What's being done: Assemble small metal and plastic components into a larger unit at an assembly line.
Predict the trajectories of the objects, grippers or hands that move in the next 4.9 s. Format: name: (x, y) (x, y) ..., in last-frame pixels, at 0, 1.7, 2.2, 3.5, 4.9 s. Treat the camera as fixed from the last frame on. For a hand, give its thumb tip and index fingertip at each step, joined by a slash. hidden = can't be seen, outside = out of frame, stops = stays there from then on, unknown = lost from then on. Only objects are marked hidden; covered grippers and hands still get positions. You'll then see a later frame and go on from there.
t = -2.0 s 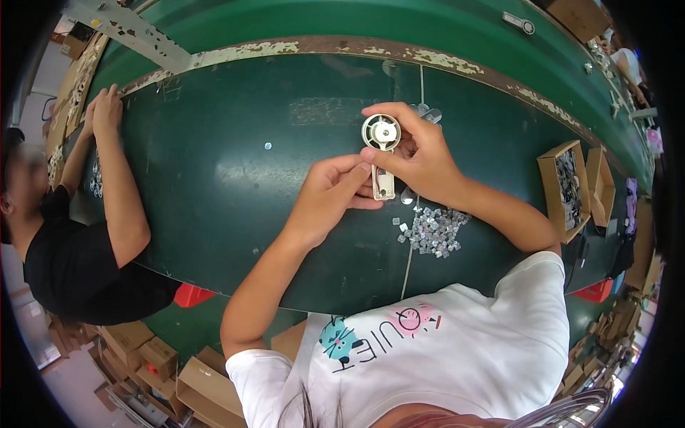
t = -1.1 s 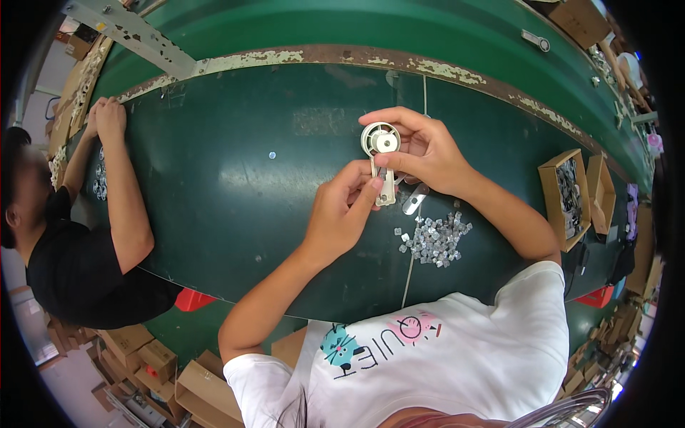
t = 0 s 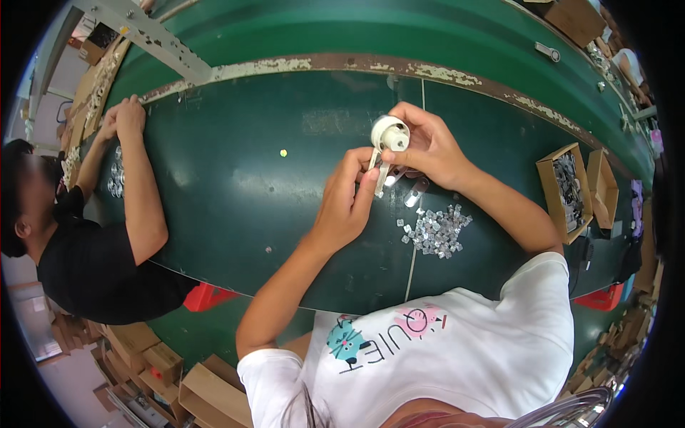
white mini fan housing: (386, 152) hidden outside hidden hidden
oval silver cover plate: hidden hidden hidden (337, 133) (368, 152)
left hand: (375, 171)/(376, 157) (365, 163)/(357, 149) (370, 165)/(370, 160) (337, 142)/(338, 140) (364, 154)/(369, 146)
right hand: (383, 159)/(385, 135) (364, 66)/(367, 39) (409, 141)/(404, 128) (384, 193)/(382, 189) (373, 154)/(372, 147)

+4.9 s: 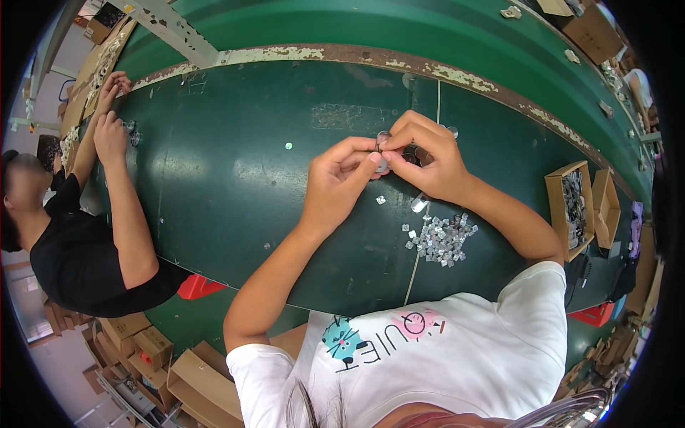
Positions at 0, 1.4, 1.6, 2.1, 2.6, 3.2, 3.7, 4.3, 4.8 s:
oval silver cover plate: (382, 152) (384, 154) (388, 153) (388, 160) (385, 163) (390, 167) (389, 165) stops
left hand: (378, 154)/(382, 145) (381, 154)/(383, 153) (385, 154)/(385, 155) (380, 161)/(384, 151) (382, 164)/(382, 162) (387, 167)/(389, 166) (387, 162)/(386, 162) (388, 155)/(386, 156) (390, 159)/(390, 157)

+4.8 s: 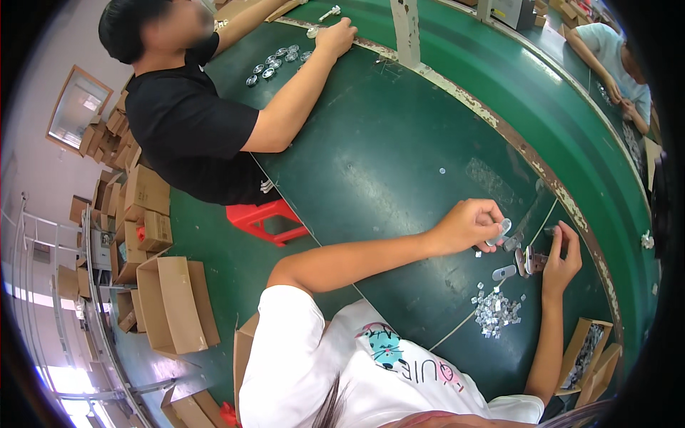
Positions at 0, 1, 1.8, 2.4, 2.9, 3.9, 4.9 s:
oval silver cover plate: (500, 230) (494, 227) (486, 227) (486, 224) (488, 224) (484, 228) (484, 221)
oval silver cover plate: hidden hidden (558, 218) (564, 222) (555, 224) (537, 229) hidden
oval silver cover plate: hidden hidden hidden hidden hidden (524, 257) (543, 261)
left hand: (501, 228)/(500, 228) (497, 222)/(496, 222) (488, 219)/(488, 221) (487, 220)/(487, 218) (489, 217)/(490, 219) (484, 225)/(491, 214) (485, 218)/(486, 197)
right hand: (562, 230)/(564, 223) (553, 229)/(554, 225) (553, 231)/(558, 219) (550, 234)/(563, 225) (543, 233)/(547, 234) (527, 248)/(528, 249) (566, 241)/(558, 255)

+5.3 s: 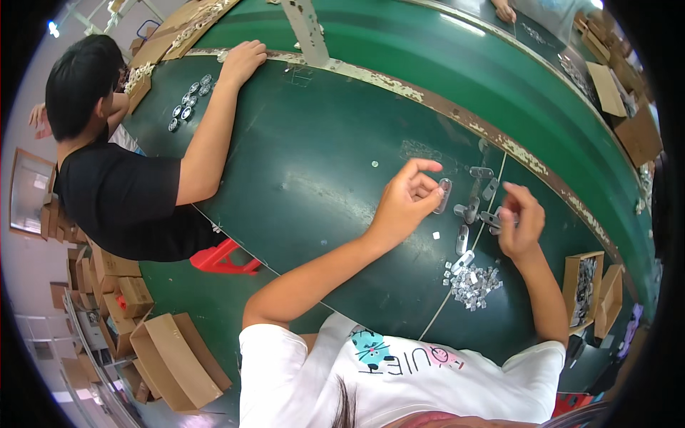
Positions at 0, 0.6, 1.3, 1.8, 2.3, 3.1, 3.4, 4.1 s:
white mini fan housing: hidden hidden (353, 33) (435, 39) (472, 220) (466, 220) (465, 212) (465, 220)
oval silver cover plate: (442, 195) hidden hidden (446, 184) (456, 231) (453, 237) (453, 228) (452, 238)
left hand: (442, 192)/(438, 170) (437, 170)/(432, 163) (450, 185)/(446, 179) (442, 179)/(440, 169) (451, 222)/(456, 210) (454, 225)/(459, 215) (455, 227)/(452, 202) (455, 231)/(451, 235)
right hand: (501, 203)/(506, 185) (345, 37)/(332, 14) (347, 53)/(333, 40) (454, 42)/(446, 35) (469, 207)/(474, 192) (459, 209)/(460, 191) (463, 209)/(456, 183) (465, 216)/(464, 202)

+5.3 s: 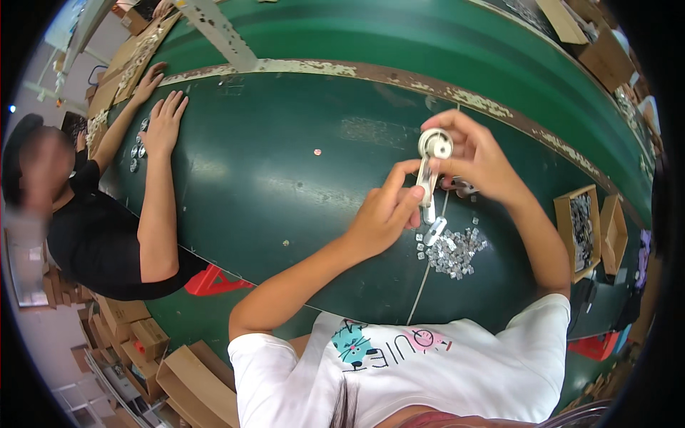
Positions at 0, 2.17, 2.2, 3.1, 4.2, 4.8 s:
white mini fan housing: (430, 164) (577, 95) stops
left hand: (421, 189)/(423, 167) (554, 417)/(561, 401) (555, 415)/(561, 399) (562, 372)/(560, 369) (540, 379)/(531, 367) (543, 405)/(539, 400)
right hand: (433, 161)/(427, 128) (431, 56)/(446, 56) (432, 56)/(446, 56) (428, 54)/(443, 53) (415, 55)/(433, 55) (413, 50)/(433, 49)

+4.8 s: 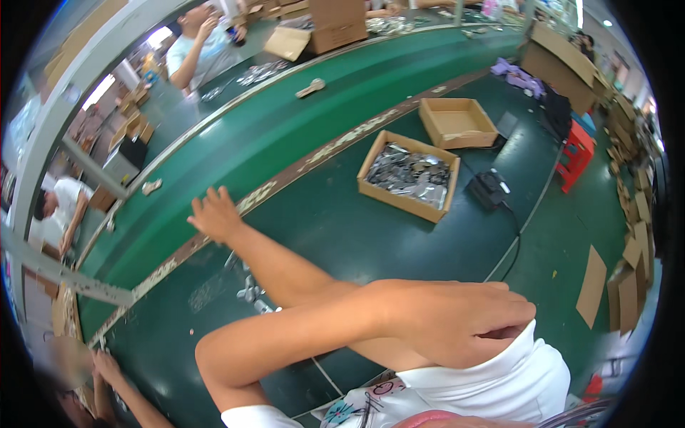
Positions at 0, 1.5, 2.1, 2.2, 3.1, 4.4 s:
left hand: (505, 342)/(497, 341) (213, 277)/(210, 260) (247, 267)/(248, 254) (244, 271)/(244, 256) (223, 305)/(222, 300) (236, 308)/(231, 302)
right hand: (193, 214)/(202, 199) (243, 253)/(245, 247) (288, 307)/(287, 299) (287, 304)/(285, 297) (259, 298)/(254, 291) (249, 303)/(242, 299)

